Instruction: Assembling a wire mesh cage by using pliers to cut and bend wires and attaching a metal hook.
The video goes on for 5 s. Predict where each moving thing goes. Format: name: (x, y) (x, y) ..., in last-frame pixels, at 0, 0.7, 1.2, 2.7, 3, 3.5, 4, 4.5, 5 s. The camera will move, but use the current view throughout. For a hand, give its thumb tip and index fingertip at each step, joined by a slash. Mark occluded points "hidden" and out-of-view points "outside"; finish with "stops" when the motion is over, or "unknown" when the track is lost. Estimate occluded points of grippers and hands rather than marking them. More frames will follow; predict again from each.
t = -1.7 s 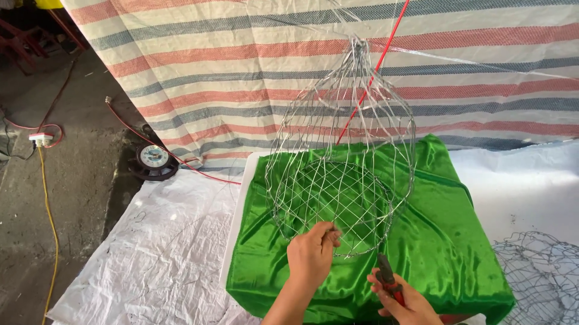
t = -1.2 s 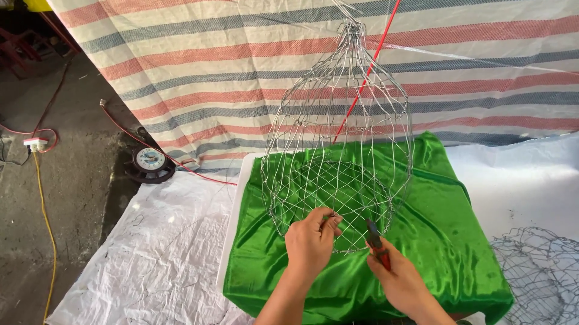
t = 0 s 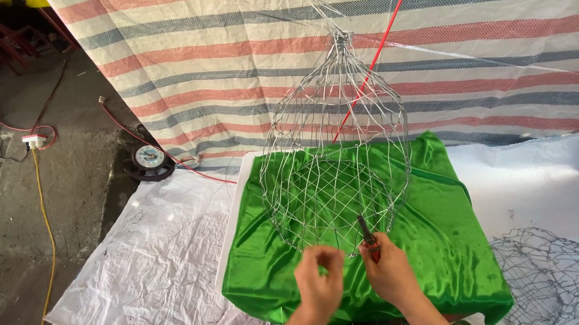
teardrop wire mesh cage with hook: (335, 159) (335, 166) (335, 167) (330, 170) (331, 169) (330, 171) (326, 166) (317, 160) (313, 157)
red and black pliers: (369, 239) (367, 255) (370, 261) (377, 270) (408, 280) (413, 250) (409, 237) (391, 230) (385, 229)
left hand: (343, 253)/(338, 254) (378, 266)/(374, 248) (376, 267)/(372, 251) (382, 276)/(373, 255) (385, 275)/(366, 239) (385, 249)/(393, 245) (374, 238)/(388, 249) (352, 230)/(369, 244) (342, 226)/(353, 225)
right hand: (361, 247)/(365, 255) (372, 263)/(370, 248) (372, 286)/(369, 271) (377, 289)/(385, 257) (398, 302)/(396, 285) (407, 273)/(404, 260) (408, 257)/(409, 229) (392, 250)/(385, 236) (379, 247)/(379, 241)

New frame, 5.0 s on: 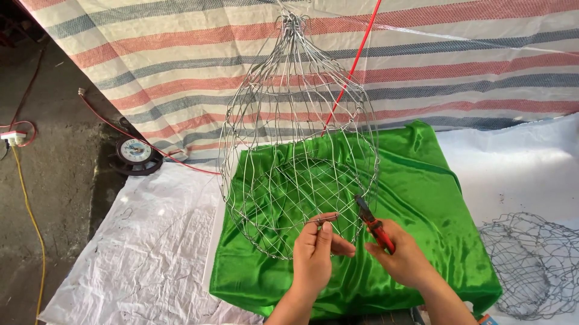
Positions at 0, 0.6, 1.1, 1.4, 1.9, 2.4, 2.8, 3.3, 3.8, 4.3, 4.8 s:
teardrop wire mesh cage with hook: (299, 150) (295, 148) (296, 146) (296, 148) (295, 168) (294, 169) (290, 169) (281, 161) (279, 143) (349, 127) (354, 144)
red and black pliers: (374, 224) (362, 230) (363, 236) (382, 241) (397, 236) (394, 226) (386, 236) (390, 229) (400, 230) (411, 239) (406, 254)
left hand: (328, 224)/(339, 222) (315, 225)/(325, 221) (309, 223)/(321, 219) (315, 230)/(320, 224) (320, 285)/(318, 284) (351, 256)/(342, 230) (347, 237)/(355, 220) (326, 227)/(355, 261) (312, 226)/(345, 248) (335, 238)/(345, 250) (332, 223)/(339, 240)
right hand: (367, 243)/(367, 235) (354, 246)/(353, 240) (360, 261)/(349, 241) (377, 264)/(364, 241) (384, 257)/(374, 237) (377, 250)/(369, 220) (374, 259)/(363, 239) (381, 248)/(376, 226) (386, 248)/(383, 226) (399, 256)/(394, 235) (397, 270)/(388, 257)

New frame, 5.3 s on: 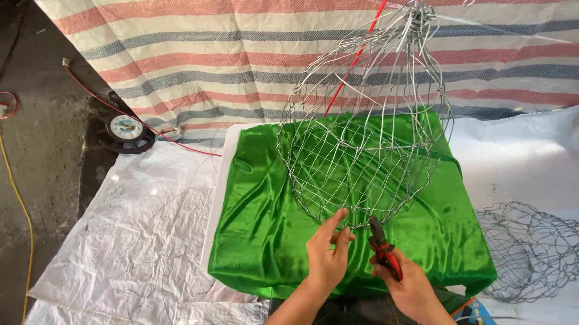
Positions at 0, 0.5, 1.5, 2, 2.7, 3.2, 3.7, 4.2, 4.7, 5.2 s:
red and black pliers: (382, 246) (375, 239) (385, 232) (386, 231) (389, 229) (392, 241) (374, 237) stops
left hand: (347, 230)/(344, 211) (350, 222)/(356, 210) (351, 223)/(354, 212) (353, 222)/(355, 213) (352, 220)/(354, 214) (356, 222)/(357, 216) (348, 228)/(358, 224) (343, 232)/(355, 226) stops
right hand: (375, 264)/(372, 250) (374, 256)/(379, 231) (399, 266)/(414, 225) (406, 260)/(415, 223) (399, 249)/(408, 237) (402, 270)/(399, 239) (371, 256)/(382, 228) (370, 254)/(378, 232) (368, 256)/(377, 227) (370, 256)/(376, 233)

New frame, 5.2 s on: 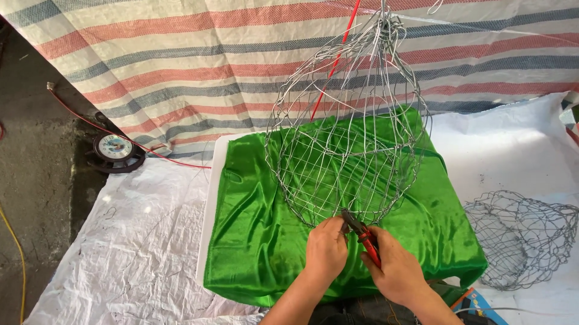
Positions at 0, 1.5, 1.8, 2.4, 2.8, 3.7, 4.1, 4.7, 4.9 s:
red and black pliers: (365, 236) (362, 236) (359, 237) (356, 239) (354, 237) (370, 270) (366, 269) (371, 271) (372, 271)
left hand: (334, 233)/(346, 225) (335, 232)/(346, 223) (341, 232)/(342, 218) (380, 245)/(381, 253) (371, 243)/(365, 259) (343, 239)/(345, 226) (346, 235)/(355, 226) (352, 227)/(365, 218) (351, 227)/(360, 216)
right hand: (363, 254)/(367, 231) (360, 258)/(359, 234) (356, 256)/(357, 242) (356, 264)/(367, 238) (355, 263)/(367, 233) (369, 295)/(362, 275) (361, 294)/(356, 270) (365, 294)/(360, 275) (366, 295)/(362, 273)

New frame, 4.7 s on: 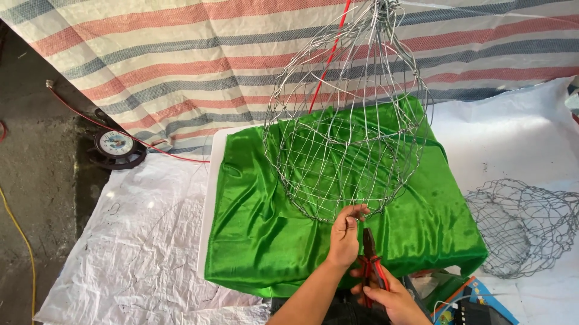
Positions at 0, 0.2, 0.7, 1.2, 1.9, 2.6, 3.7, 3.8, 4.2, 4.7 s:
teardrop wire mesh cage with hook: (348, 117) (348, 118) (348, 118) (347, 119) (345, 118) (346, 116) (348, 115) (347, 114) (346, 113) (333, 105)
red and black pliers: (371, 260) (373, 260) (376, 255) (387, 248) (388, 241) (386, 236) (387, 233) (388, 232) (386, 231) (398, 226)
left hand: (351, 216)/(364, 208) (350, 216)/(360, 205) (351, 217)/(358, 209) (350, 232)/(343, 216) (367, 229)/(359, 202) (363, 227)/(359, 203) (359, 200)/(354, 191) (359, 198)/(353, 188) (357, 199)/(356, 191) (347, 172)/(341, 162)
right hand: (365, 283)/(360, 264) (366, 283)/(363, 262) (370, 278)/(367, 257) (379, 269)/(375, 250) (386, 270)/(377, 246) (394, 263)/(376, 243) (398, 258)/(366, 241) (398, 255)/(368, 241) (387, 246)/(364, 238) (390, 245)/(386, 224)

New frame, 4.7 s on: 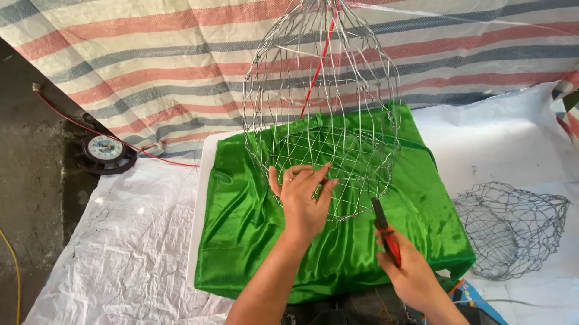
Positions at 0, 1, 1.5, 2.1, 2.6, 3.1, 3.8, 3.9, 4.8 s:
teardrop wire mesh cage with hook: (321, 113) (317, 111) (319, 119) (334, 131) (339, 131) (334, 139) (343, 143) (341, 140) (338, 138)
red and black pliers: (386, 232) (367, 207) (365, 219) (381, 234) (390, 250) (464, 195) outside outside outside
left hand: (335, 180)/(329, 169) (328, 180)/(323, 173) (327, 192)/(323, 190) (343, 197)/(329, 204) (321, 190)/(333, 173) (339, 190)/(321, 181) (376, 14)/(380, 5) (375, 7)/(374, 2) (373, 2)/outside
right hand: (379, 251)/(375, 230) (366, 223)/(365, 200) (361, 231)/(359, 218) (384, 255)/(382, 231) (396, 271)/(392, 240) (434, 221)/(426, 184) outside outside outside

